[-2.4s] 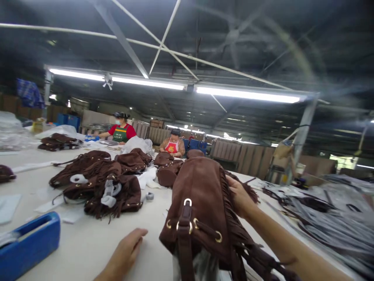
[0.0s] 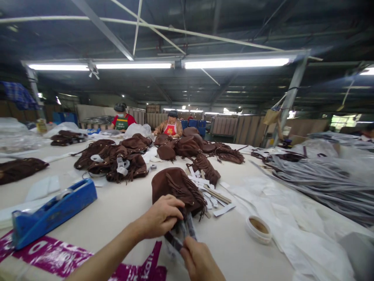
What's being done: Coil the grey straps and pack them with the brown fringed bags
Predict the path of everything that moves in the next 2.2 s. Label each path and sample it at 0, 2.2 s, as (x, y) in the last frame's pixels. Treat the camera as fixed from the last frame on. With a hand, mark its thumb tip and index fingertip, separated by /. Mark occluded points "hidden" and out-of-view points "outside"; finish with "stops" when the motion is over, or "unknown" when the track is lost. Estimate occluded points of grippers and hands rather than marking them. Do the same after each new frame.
brown fringed bag: (176, 192) (177, 203)
left hand: (174, 223)/(185, 226) (167, 237)/(176, 230)

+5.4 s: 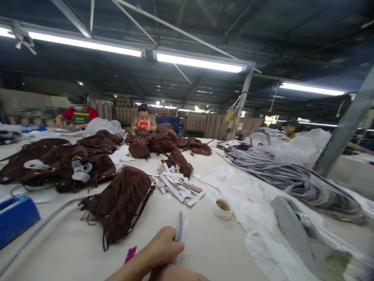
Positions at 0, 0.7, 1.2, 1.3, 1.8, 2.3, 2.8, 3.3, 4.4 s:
long grey strap: (179, 233) (204, 247) (184, 238) (185, 238) (184, 242) (191, 247) (196, 250) (194, 252) (197, 248)
left hand: (180, 247)/(178, 255) (191, 268)/(197, 269) (174, 218)/(176, 223) (180, 217)/(182, 220) (180, 239)/(188, 234) (187, 247)/(190, 252) (189, 248)/(190, 257) (189, 254)/(194, 262) (190, 250)/(194, 253)
right hand: outside (206, 231)/(205, 239) (193, 236)/(192, 244) (194, 237)/(193, 245) (189, 245)/(195, 254) (191, 241)/(192, 249) (202, 244)/(202, 253) (199, 247)/(195, 250) (196, 255)/(196, 254)

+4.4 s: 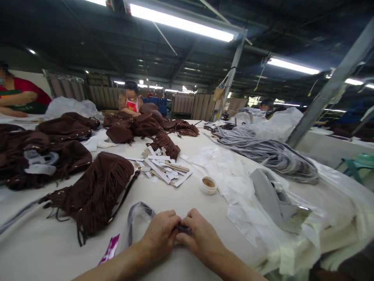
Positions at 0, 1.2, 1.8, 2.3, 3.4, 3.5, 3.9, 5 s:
long grey strap: (182, 228) (180, 225) (181, 220) (184, 220) (186, 223) (187, 222) (191, 213) (191, 204)
left hand: (175, 230)/(179, 233) (177, 231)/(181, 228) (178, 226)/(178, 227) (178, 228)/(183, 223) (175, 228)/(185, 224) (175, 224)/(186, 224) (187, 222)/(189, 223) (187, 215)/(194, 214)
right hand: (182, 235)/(181, 234) (187, 231)/(185, 231) (184, 229)/(186, 227) (187, 228)/(187, 225) (193, 221)/(188, 226) (193, 220)/(187, 223) (195, 221)/(193, 221) (194, 204)/(190, 206)

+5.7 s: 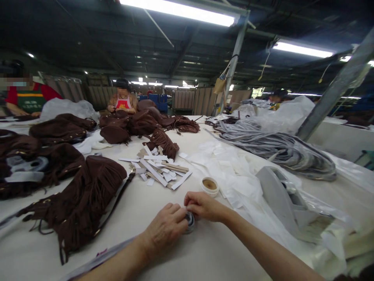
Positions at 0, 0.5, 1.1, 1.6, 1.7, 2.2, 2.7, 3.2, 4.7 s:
long grey strap: (189, 220) (188, 220) (182, 225) (185, 228) (185, 224) (180, 228) (182, 220) (181, 218) (180, 225)
left hand: (186, 225)/(185, 228) (181, 223)/(187, 223) (170, 233)/(178, 230) (177, 232)/(180, 232) (180, 233)/(182, 232) (168, 236)/(177, 228) (177, 236)/(182, 234) (175, 228)/(180, 228) (177, 243)/(182, 239)
right hand: (189, 211)/(186, 209) (194, 224)/(186, 224) (191, 230)/(188, 234) (191, 229)/(188, 233) (192, 225)/(184, 228) (190, 236)/(186, 240) (188, 232)/(187, 230) (187, 231)/(183, 228) (189, 237)/(186, 238)

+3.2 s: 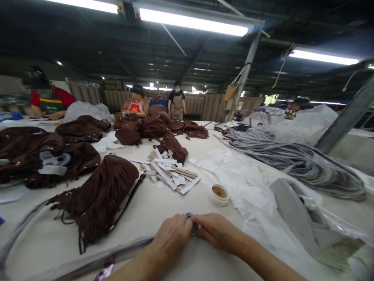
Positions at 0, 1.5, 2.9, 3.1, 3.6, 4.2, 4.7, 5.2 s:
long grey strap: (191, 222) (190, 230) (190, 226) (188, 224) (189, 225) (185, 232) (187, 227) (188, 232)
left hand: (186, 232)/(190, 232) (187, 248)/(192, 244) (181, 238)/(189, 234) (186, 243)/(193, 232) (183, 235)/(187, 233) (177, 248)/(184, 245) (181, 238)/(185, 239) (178, 241)/(183, 240)
right hand: (197, 236)/(194, 233) (200, 243)/(197, 244) (199, 243)/(190, 234) (200, 239)/(194, 236) (198, 240)/(193, 237) (192, 245)/(191, 241) (194, 239)/(192, 236) (196, 246)/(194, 241)

